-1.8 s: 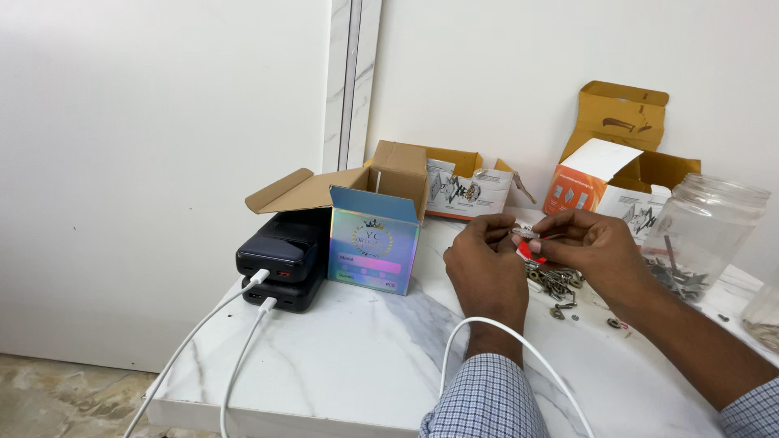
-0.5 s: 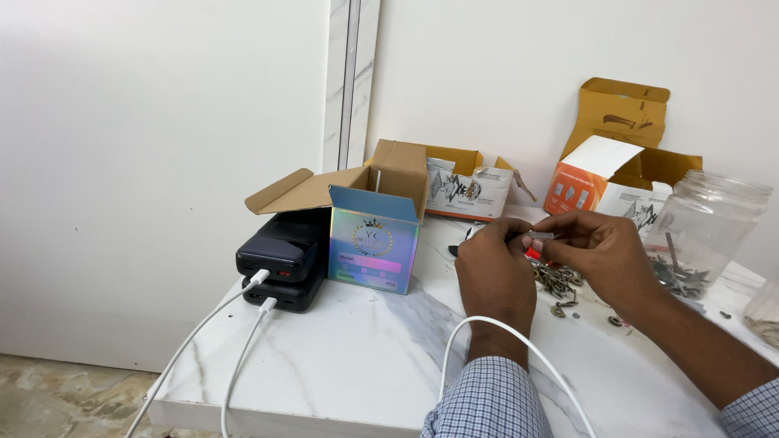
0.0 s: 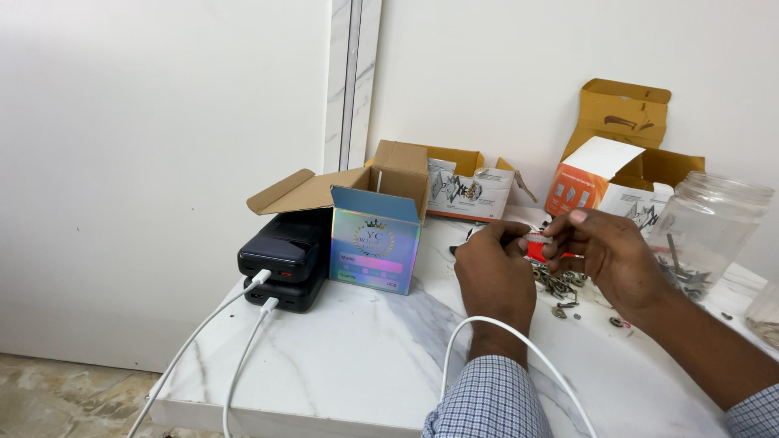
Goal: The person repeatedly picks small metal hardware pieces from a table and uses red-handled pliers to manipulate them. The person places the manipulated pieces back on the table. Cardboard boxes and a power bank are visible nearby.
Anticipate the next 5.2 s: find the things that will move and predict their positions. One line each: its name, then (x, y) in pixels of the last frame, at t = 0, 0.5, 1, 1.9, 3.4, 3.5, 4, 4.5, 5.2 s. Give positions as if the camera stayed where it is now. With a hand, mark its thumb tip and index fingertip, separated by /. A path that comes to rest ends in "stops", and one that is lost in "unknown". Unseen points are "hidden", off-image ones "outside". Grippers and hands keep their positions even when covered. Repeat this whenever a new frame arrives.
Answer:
ribbed gray wall plug: (539, 238) (567, 275) hidden hidden hidden hidden hidden hidden hidden
left hand: (517, 241)/(525, 232) (510, 237)/(515, 231) (506, 240)/(513, 231) (517, 222)/(505, 194) (517, 237)/(503, 224) (514, 236)/(496, 223) (514, 232)/(483, 218) (535, 235)/(498, 214) (507, 248)/(508, 232)
right hand: (580, 215)/(554, 235) (580, 214)/(581, 263) (610, 174)/(564, 166) (539, 229)/(520, 240) (550, 224)/(530, 235) (547, 225)/(527, 236) (547, 228)/(524, 235) (547, 225)/(525, 231) (725, 169)/(714, 156)

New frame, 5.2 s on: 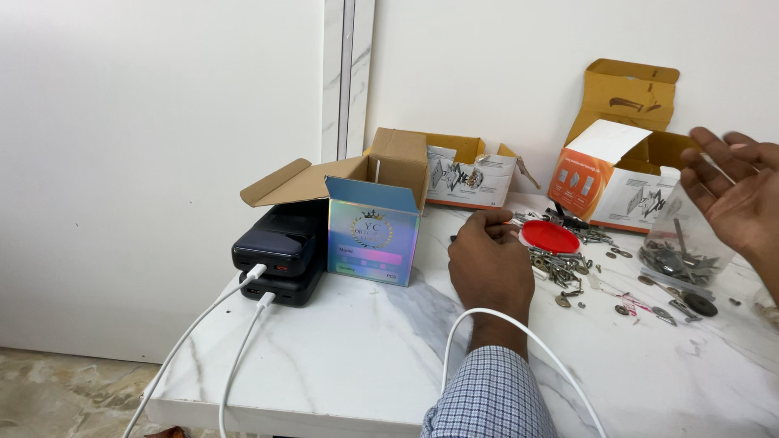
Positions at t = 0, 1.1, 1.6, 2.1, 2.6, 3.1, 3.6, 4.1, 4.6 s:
red plastic jar lid: (549, 237) (549, 237) (533, 237) (572, 244) stops
left hand: (506, 237)/(507, 221) (601, 325)/(526, 254) (555, 291)/(519, 255) (553, 291)/(522, 260) (547, 291)/(523, 261) (557, 267)/(522, 227) (542, 229)/(535, 226) (552, 233)/(546, 218) (534, 223)/(528, 225)
right hand: (729, 152)/(718, 139) (548, 261)/(540, 247) (558, 251)/(550, 246) (614, 259)/(593, 238) (550, 260)/(539, 247) (568, 224)/(556, 218) (564, 224)/(549, 222) (555, 239)/(540, 230) (565, 224)/(552, 224)

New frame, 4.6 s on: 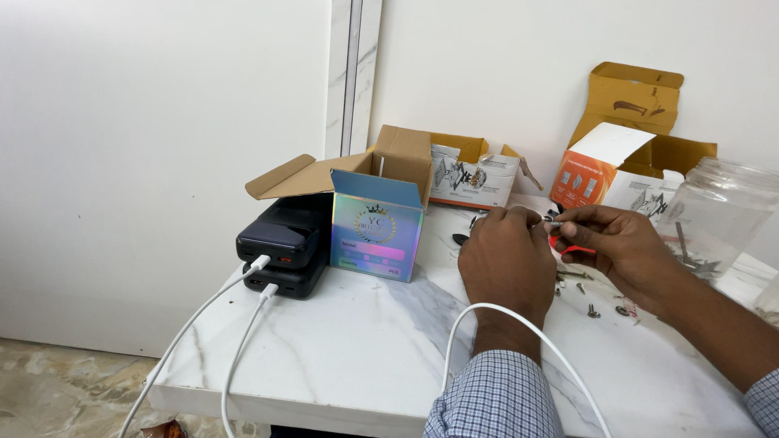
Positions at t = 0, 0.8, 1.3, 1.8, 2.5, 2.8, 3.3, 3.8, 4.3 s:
left hand: (539, 224)/(533, 226) (510, 238)/(514, 226) (522, 255)/(513, 253) (519, 275)/(492, 247) (540, 268)/(480, 211) (555, 239)/(533, 218) (546, 231)/(547, 225) stops
right hand: (570, 226)/(556, 226) (626, 191)/(603, 173) outside/(770, 134) (537, 274)/(511, 240) (547, 266)/(537, 251) (570, 237)/(557, 223) (571, 231)/(559, 221) stops

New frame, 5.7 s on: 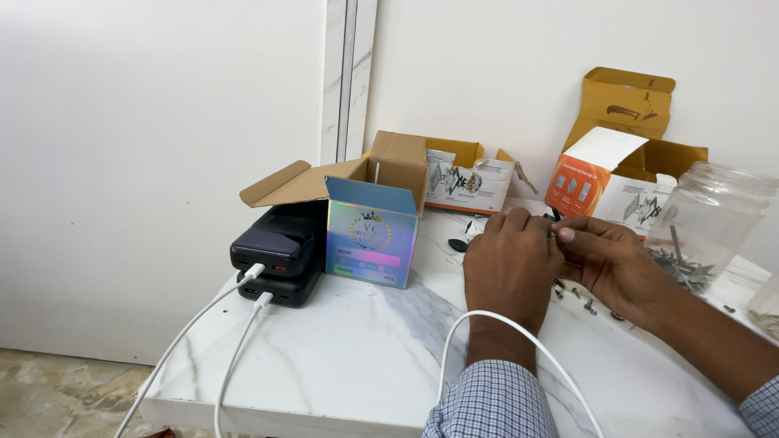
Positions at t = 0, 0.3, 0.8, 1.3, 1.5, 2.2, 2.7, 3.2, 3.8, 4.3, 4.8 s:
white plastic wall plug: (551, 235) (553, 236) (552, 235) (548, 238) (548, 237) (552, 233) (553, 233) (557, 237) (560, 231) (537, 228) (537, 228)
left hand: (551, 241)/(540, 235) (548, 241)/(541, 233) (547, 241)/(538, 230) (552, 242)/(549, 235) (555, 238)/(549, 237) (555, 236)/(549, 226) (549, 233)/(549, 230) (548, 238)/(551, 231) (553, 232)/(551, 225) (536, 237)/(535, 207) (529, 228)/(526, 222)

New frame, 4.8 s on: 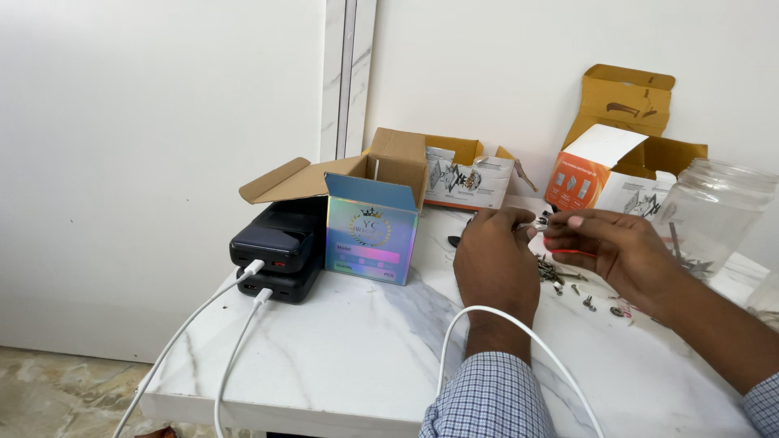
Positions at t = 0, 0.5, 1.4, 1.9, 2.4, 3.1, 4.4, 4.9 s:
left hand: (529, 227)/(526, 221) (533, 234)/(532, 232) (535, 243)/(524, 216) (529, 235)/(530, 227) (530, 235)/(531, 228) (529, 232)/(530, 228) (542, 234)/(527, 212) (524, 237)/(518, 222)
right hand: (580, 219)/(557, 221) (748, 156)/(726, 152) (553, 238)/(541, 229) (553, 243)/(548, 227) (554, 242)/(546, 228) (554, 240)/(548, 226) (552, 246)/(548, 228) (555, 249)/(545, 232)

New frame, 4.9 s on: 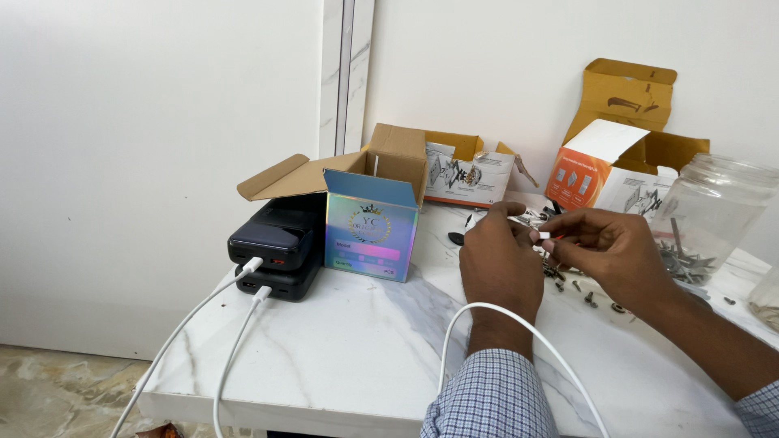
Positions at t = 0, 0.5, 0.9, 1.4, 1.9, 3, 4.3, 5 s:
white plastic wall plug: (543, 235) (542, 239) (558, 257) (547, 289) hidden hidden hidden hidden
left hand: (526, 233)/(520, 219) (528, 229)/(531, 222) (500, 211)/(506, 215) (493, 210)/(498, 215) (502, 210)/(499, 219) (550, 290)/(497, 246) (528, 223)/(534, 219) (536, 229)/(537, 221)
right hand: (557, 245)/(547, 228) (557, 239)/(546, 237) (595, 202)/(563, 242) (590, 215)/(555, 278) (590, 156)/(553, 152) (548, 241)/(546, 232) (557, 224)/(551, 218) (561, 225)/(554, 221)

